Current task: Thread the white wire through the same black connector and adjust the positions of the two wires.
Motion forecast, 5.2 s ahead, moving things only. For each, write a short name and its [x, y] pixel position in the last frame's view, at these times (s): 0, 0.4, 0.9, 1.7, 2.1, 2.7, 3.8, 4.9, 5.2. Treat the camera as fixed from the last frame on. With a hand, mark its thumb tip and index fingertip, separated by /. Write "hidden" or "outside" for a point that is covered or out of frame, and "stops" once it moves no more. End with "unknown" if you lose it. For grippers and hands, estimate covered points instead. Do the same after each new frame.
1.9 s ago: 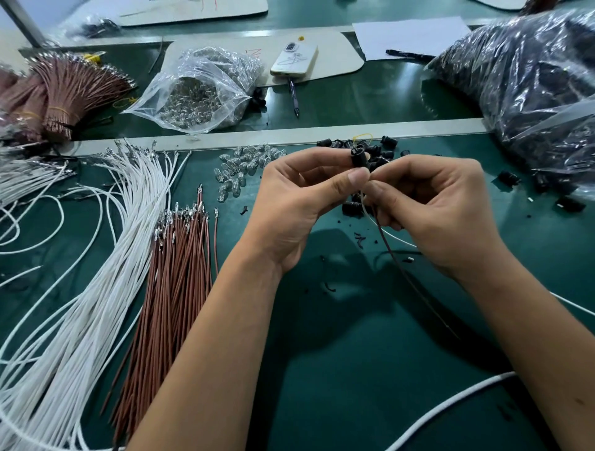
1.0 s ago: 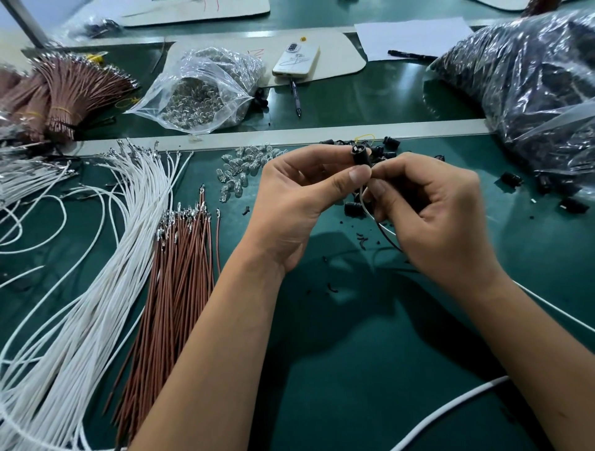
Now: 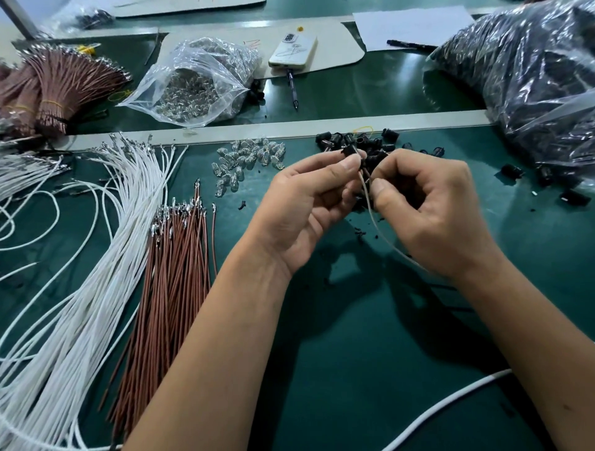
black connector: [354, 156] [362, 162] [361, 165] [364, 161] [363, 156] [361, 147] [369, 158] [372, 154] [374, 156]
white wire: [409, 259] [424, 278] [428, 284] [397, 241] [447, 260] [549, 299] [585, 334] [408, 227] [410, 228]
brown wire: [369, 177] [436, 275] [442, 273] hidden hidden hidden hidden hidden hidden
left hand: [359, 169]/[359, 158] [360, 163]/[359, 167] [360, 161]/[362, 171] [359, 156]/[352, 158] [371, 155]/[351, 154] [367, 174]/[356, 150] [381, 182]/[367, 152] [384, 182]/[363, 161] [381, 184]/[362, 164]
right hand: [374, 183]/[376, 201] [371, 178]/[372, 201] [376, 174]/[370, 197] [377, 167]/[382, 173] [366, 168]/[376, 179] [371, 167]/[373, 177] [381, 162]/[373, 165] [373, 167]/[381, 173] [369, 176]/[380, 183]

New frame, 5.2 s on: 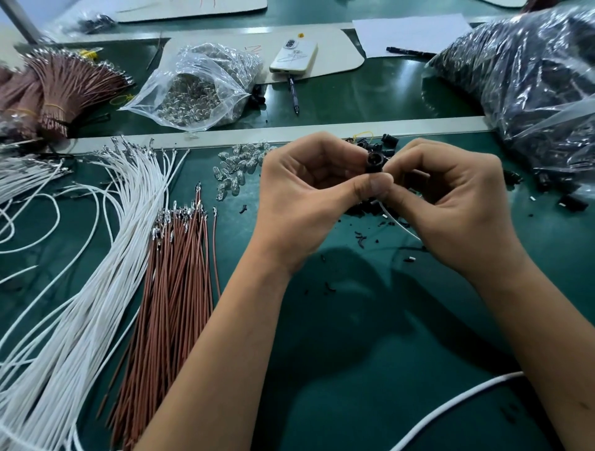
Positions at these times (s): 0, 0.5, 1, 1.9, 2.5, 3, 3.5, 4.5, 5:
black connector: [376, 162] [377, 172] [376, 171] [352, 152] [357, 183] [370, 174] [371, 167] [353, 182] [344, 168]
white wire: [411, 233] hidden hidden [398, 226] [521, 236] [536, 260] [381, 166] [513, 260] [516, 276]
brown wire: hidden hidden hidden hidden hidden hidden hidden [484, 223] [496, 249]
left hand: [382, 189]/[364, 169] [387, 197]/[376, 165] [386, 198]/[375, 164] [367, 166]/[355, 145] [364, 194]/[357, 185] [366, 180]/[372, 170] [364, 171]/[376, 157] [351, 179]/[350, 175] [358, 181]/[346, 175]
right hand: [370, 181]/[382, 188] [379, 180]/[380, 176] [376, 176]/[384, 174] [370, 184]/[378, 190] [372, 182]/[372, 185] [381, 171]/[384, 181] [385, 163]/[386, 173] [369, 184]/[376, 192] [362, 184]/[370, 190]

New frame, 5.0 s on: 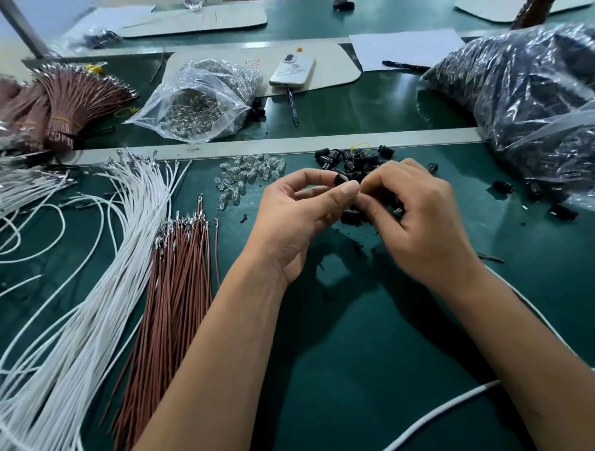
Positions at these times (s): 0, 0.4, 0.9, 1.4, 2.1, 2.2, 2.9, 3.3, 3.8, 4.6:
black connector: [341, 179] [344, 176] [277, 162] [264, 162] [323, 186] [324, 187] [341, 195] [347, 198] stops
white wire: [507, 284] [455, 262] [403, 241] [381, 289] [421, 293] [421, 293] [419, 322] [393, 335] [375, 345] [367, 343]
brown wire: [487, 258] [498, 263] [353, 215] [281, 262] [301, 267] [302, 268] hidden hidden hidden hidden
small clear bulb: hidden hidden hidden hidden [347, 179] [344, 180] [353, 192] [356, 194] hidden hidden
left hand: [354, 192]/[343, 186] [358, 186]/[349, 184] [288, 165]/[284, 165] [280, 172]/[269, 162] [334, 204]/[329, 189] [334, 205]/[329, 187] [341, 212]/[343, 184] [351, 212]/[345, 197] [350, 211]/[346, 200] [347, 215]/[343, 201]
right hand: [359, 194]/[366, 200] [360, 192]/[360, 205] [337, 160]/[343, 189] [281, 163]/[276, 151] [355, 179]/[356, 169] [353, 180]/[354, 173] [358, 191]/[355, 189] [360, 199]/[359, 195] [358, 202]/[357, 196] [357, 197]/[360, 203]

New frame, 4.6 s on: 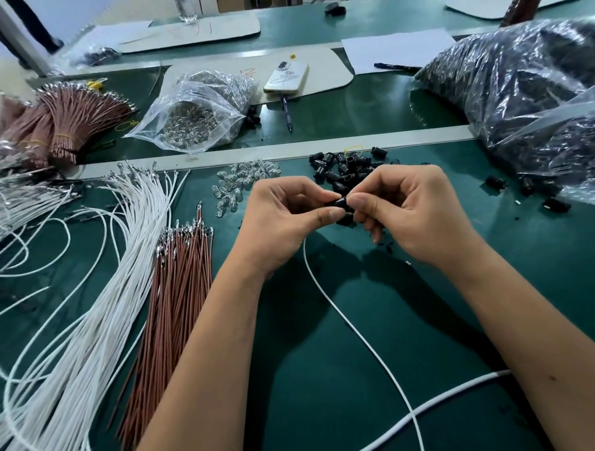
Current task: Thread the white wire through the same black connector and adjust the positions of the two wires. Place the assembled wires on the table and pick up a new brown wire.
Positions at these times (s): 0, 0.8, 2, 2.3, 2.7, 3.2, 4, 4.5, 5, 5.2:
black connector: [338, 203] [344, 205] [332, 173] [334, 156] [316, 80] [347, 8] [331, 56] stops
white wire: [364, 341] [365, 348] [364, 326] [377, 311] [418, 248] [371, 123] [342, 108] stops
brown wire: hidden hidden hidden [322, 267] [362, 169] [356, 29] [328, 78] stops
small clear bulb: hidden [348, 203] [333, 165] [334, 151] [315, 72] outside hidden hidden hidden hidden
left hand: [341, 217]/[336, 203] [346, 217]/[341, 204] [335, 186]/[326, 180] [347, 169]/[330, 168] [331, 87]/[320, 80] [323, 26]/[332, 62] [322, 99]/[328, 100] [330, 144]/[333, 147] [173, 156]/[181, 172] [156, 166]/[167, 177]
right hand: [349, 199]/[353, 205] [351, 200]/[355, 208] [375, 159]/[344, 170] [317, 216]/[324, 231] [350, 137]/[342, 163] [360, 42]/[355, 42] [346, 88]/[351, 99] [351, 152]/[347, 151] [200, 272]/[227, 269] [192, 270]/[202, 275]

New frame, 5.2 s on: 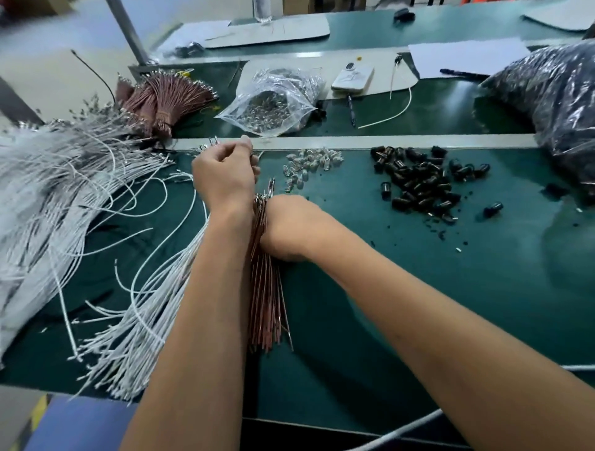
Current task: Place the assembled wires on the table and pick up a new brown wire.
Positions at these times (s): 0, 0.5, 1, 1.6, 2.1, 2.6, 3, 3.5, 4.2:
black connector: hidden hidden hidden [389, 185] [395, 184] [399, 184] [401, 174] [404, 162] [353, 155]
brown wire: hidden [347, 175] [455, 132] [487, 148] [493, 149] [498, 149] [497, 162] [436, 129] [372, 196]
left hand: [248, 141]/[256, 150] [303, 132]/[304, 144] [407, 179]/[408, 183] [397, 196]/[389, 187] [399, 196]/[400, 179] [403, 195]/[396, 188] [413, 191]/[409, 186] [418, 183]/[406, 163] [354, 149]/[352, 149]
right hand: [266, 229]/[278, 232] [356, 151]/[354, 147] [415, 168]/[409, 171] [427, 171]/[431, 167] [432, 170]/[436, 165] [427, 172]/[433, 167] [415, 177]/[422, 177] [416, 169]/[413, 165] [375, 225]/[379, 235]

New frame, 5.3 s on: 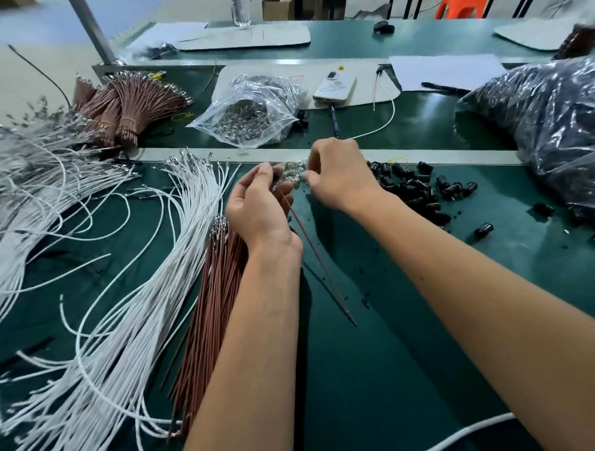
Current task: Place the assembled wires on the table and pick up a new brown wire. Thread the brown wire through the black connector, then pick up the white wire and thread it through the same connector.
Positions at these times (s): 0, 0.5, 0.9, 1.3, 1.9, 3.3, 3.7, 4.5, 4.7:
black connector: [276, 181] hidden hidden hidden hidden hidden [394, 175] [397, 194] [396, 195]
brown wire: [314, 253] [298, 260] [306, 274] [315, 289] [414, 321] [369, 247] [381, 275] [376, 278] [373, 278]
white wire: hidden hidden [217, 132] [322, 107] [404, 218] [403, 173] [406, 174] [466, 161] [463, 160]
left hand: [269, 170]/[271, 169] [192, 182]/[193, 180] unknown
right hand: [311, 170]/[315, 170] [225, 179]/[237, 179] [225, 159]/[227, 164] [396, 37]/[395, 24] [457, 130]/[460, 132] [376, 212]/[371, 217] [383, 206]/[381, 220] [444, 171]/[454, 153] [441, 172]/[452, 153]

